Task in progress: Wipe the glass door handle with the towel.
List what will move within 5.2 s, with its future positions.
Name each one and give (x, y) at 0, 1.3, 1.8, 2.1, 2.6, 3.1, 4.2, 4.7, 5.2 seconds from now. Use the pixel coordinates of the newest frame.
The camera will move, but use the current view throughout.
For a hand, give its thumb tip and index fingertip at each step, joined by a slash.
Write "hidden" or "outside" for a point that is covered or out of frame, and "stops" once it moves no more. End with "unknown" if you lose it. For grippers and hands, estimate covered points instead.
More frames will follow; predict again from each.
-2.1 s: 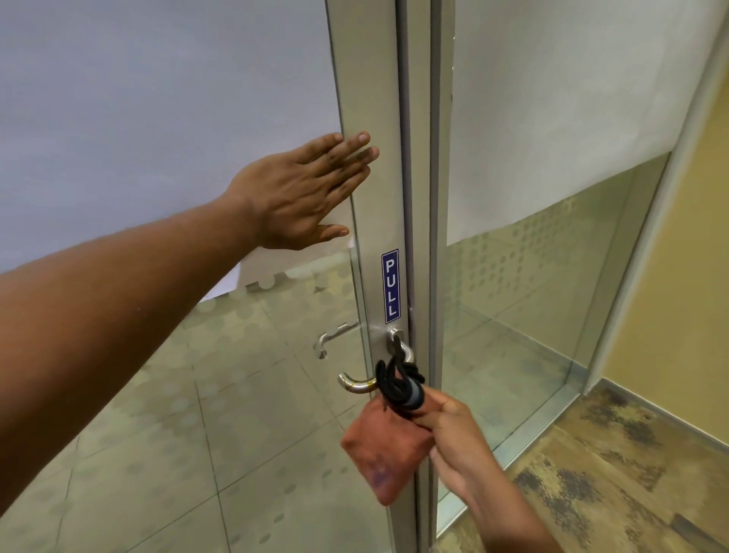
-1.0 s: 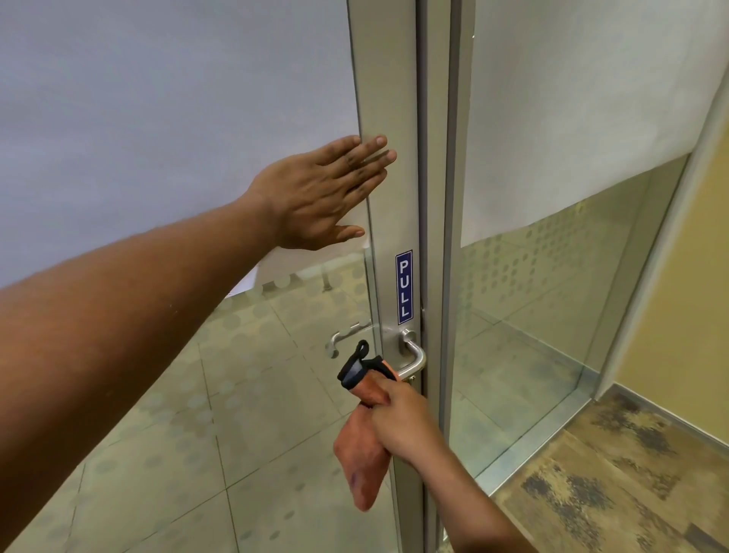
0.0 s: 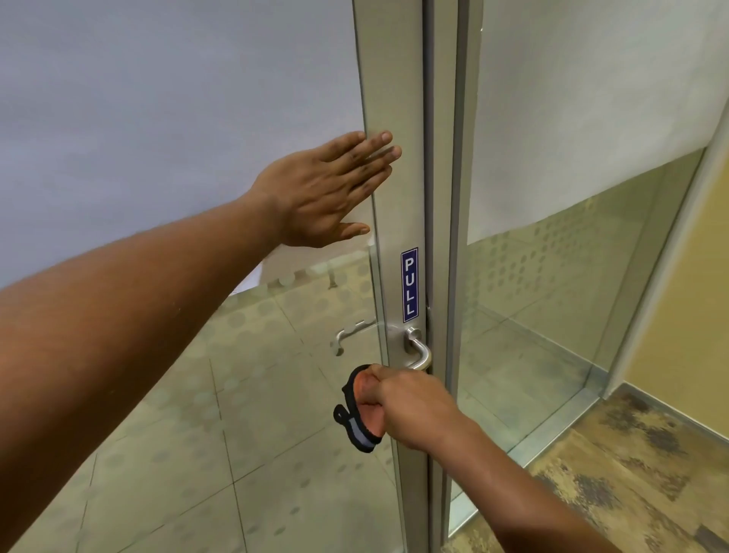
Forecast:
orange towel with black trim: (367, 408) (394, 431) (436, 345) (396, 360) (374, 377) (380, 400) (445, 361) (430, 378) (397, 434)
right hand: (382, 399)/(361, 389) (411, 428)/(400, 402) (436, 337)/(431, 300) (407, 363)/(383, 344) (397, 383)/(363, 363) (398, 393)/(362, 387) (443, 347)/(421, 337) (433, 376)/(417, 358) (402, 422)/(393, 400)

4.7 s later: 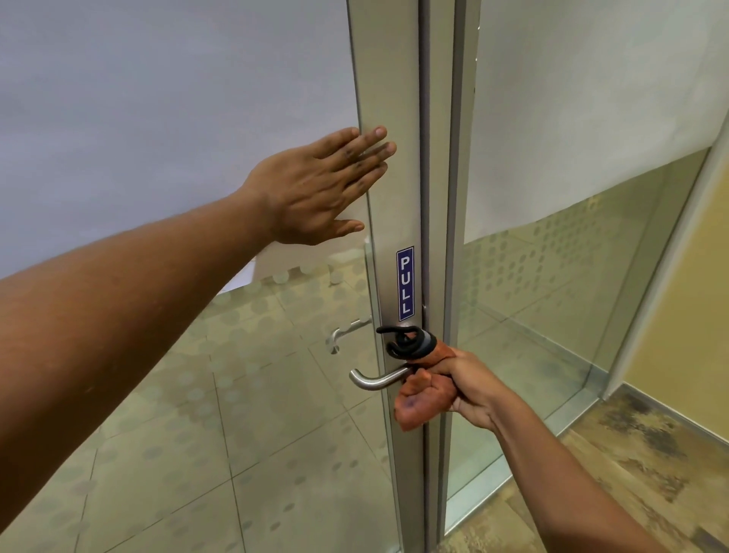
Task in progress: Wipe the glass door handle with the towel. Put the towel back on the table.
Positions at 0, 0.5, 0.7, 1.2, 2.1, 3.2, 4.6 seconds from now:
orange towel with black trim: (425, 379) (390, 434) (440, 410) (361, 424) (440, 385) outside hidden
left hand: (369, 222)/(393, 154) (368, 222)/(392, 154) (370, 221)/(393, 154) (370, 220)/(391, 155) (380, 223)/(400, 155) (678, 480)/(594, 344) unknown
right hand: (428, 376)/(412, 358) (396, 422)/(386, 400) (436, 417)/(420, 406) (365, 426)/(348, 421) (450, 368)/(421, 356) outside unknown

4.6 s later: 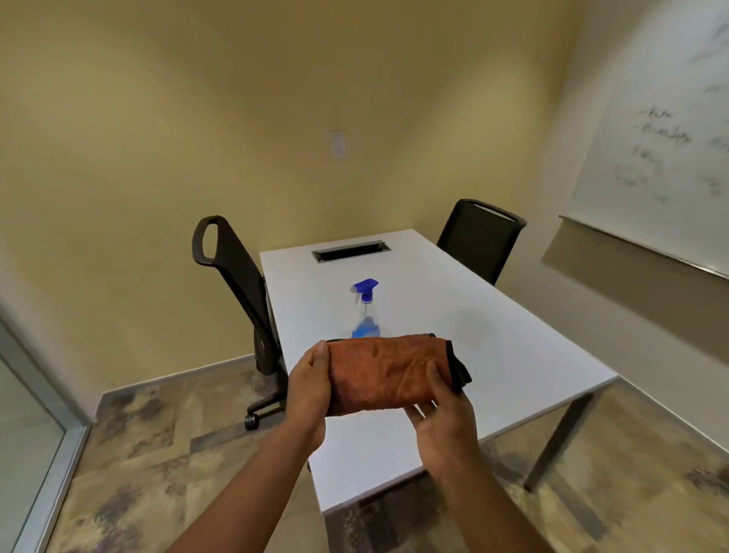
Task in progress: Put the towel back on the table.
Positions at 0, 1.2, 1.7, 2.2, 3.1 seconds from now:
orange towel with black trim: (387, 372) (387, 306) (391, 326) (386, 336) (373, 351)
left hand: (319, 338)/(343, 346) (383, 285)/(388, 298) (383, 312)/(388, 309) (384, 308)/(383, 310) (389, 357)/(385, 354)
right hand: (429, 365)/(431, 355) (385, 330)/(379, 304) (399, 307)/(395, 300) (393, 326)/(385, 325) (380, 346)/(379, 352)

